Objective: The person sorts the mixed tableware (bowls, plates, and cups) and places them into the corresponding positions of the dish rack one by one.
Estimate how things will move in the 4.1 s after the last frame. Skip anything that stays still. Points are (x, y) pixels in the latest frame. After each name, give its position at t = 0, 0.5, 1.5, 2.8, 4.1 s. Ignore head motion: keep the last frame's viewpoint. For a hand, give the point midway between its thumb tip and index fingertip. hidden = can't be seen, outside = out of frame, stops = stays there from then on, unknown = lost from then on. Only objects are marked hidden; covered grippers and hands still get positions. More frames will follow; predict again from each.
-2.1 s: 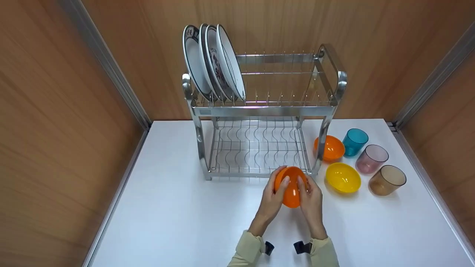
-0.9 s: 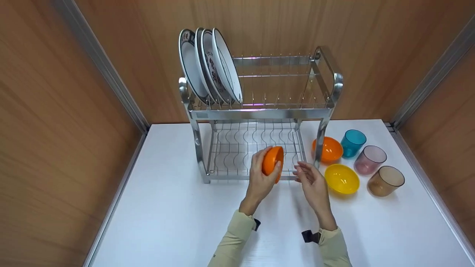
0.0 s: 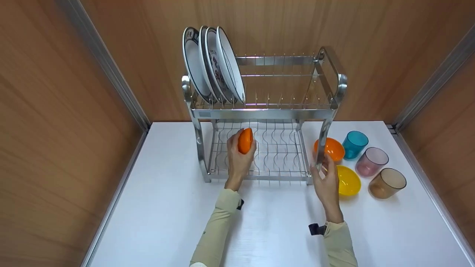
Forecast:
orange plastic bowl: (246, 141) (235, 134) (226, 127) stops
left hand: (246, 136) (236, 129) (226, 120) (221, 121) (220, 118)

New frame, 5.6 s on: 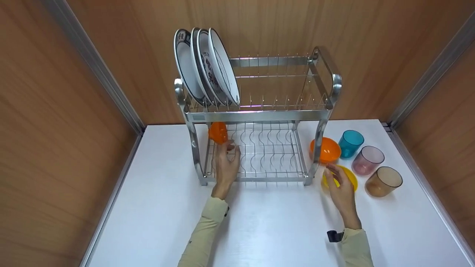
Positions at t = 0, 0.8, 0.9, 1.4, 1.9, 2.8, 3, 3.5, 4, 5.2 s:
yellow plastic bowl: (340, 179) (340, 179) (340, 179) (340, 180) (338, 180) (344, 187) (342, 190) (330, 196) (315, 200) (303, 191)
left hand: (233, 145) (246, 163) (248, 165) (255, 172) (261, 177) (272, 185) (275, 186) (286, 186) (293, 184) (304, 184)
right hand: (324, 168) (350, 176) (351, 177) (349, 181) (345, 184) (354, 182) (351, 182) (339, 186) (323, 187) (310, 177)

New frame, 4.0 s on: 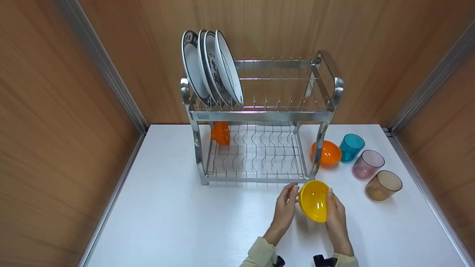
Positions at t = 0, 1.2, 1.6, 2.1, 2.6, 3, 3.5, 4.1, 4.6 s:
yellow plastic bowl: (315, 201) (304, 192) (291, 180) (274, 162) (260, 150) (257, 145) (252, 138) (247, 132) (243, 130)
left hand: (294, 185) (304, 185) (293, 176) (276, 158) (261, 145) (257, 140) (254, 135) (247, 126) (243, 124)
right hand: (323, 189) (310, 178) (315, 173) (318, 167) (311, 163) stops

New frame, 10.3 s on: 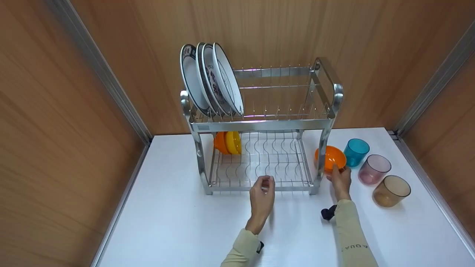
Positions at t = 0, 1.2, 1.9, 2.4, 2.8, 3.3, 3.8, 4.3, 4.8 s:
orange plastic bowl: (330, 159) (343, 170) (343, 189) (331, 203) (324, 210) (320, 208) (314, 200) (306, 191) (290, 178)
left hand: (270, 178) (285, 195) (295, 198) (302, 194) (309, 193) (318, 195) (316, 192) (309, 186) (291, 172)
right hand: (336, 163) (356, 172) (350, 183) (335, 195) (326, 198) (323, 195) (321, 191) (318, 186) (321, 175)

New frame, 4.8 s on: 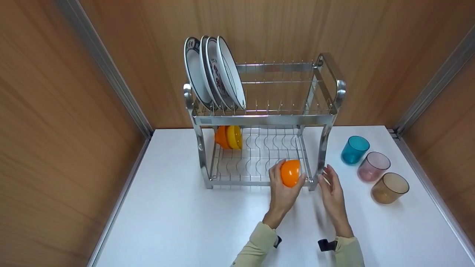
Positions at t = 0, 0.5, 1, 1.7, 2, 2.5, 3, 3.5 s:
orange plastic bowl: (290, 173) (277, 161) (271, 152) (262, 142) (260, 140) (258, 135) (255, 135) (253, 134)
left hand: (292, 167) (278, 155) (271, 147) (261, 137) (259, 134) (259, 128) (254, 128) (251, 125)
right hand: (321, 171) (315, 167) stops

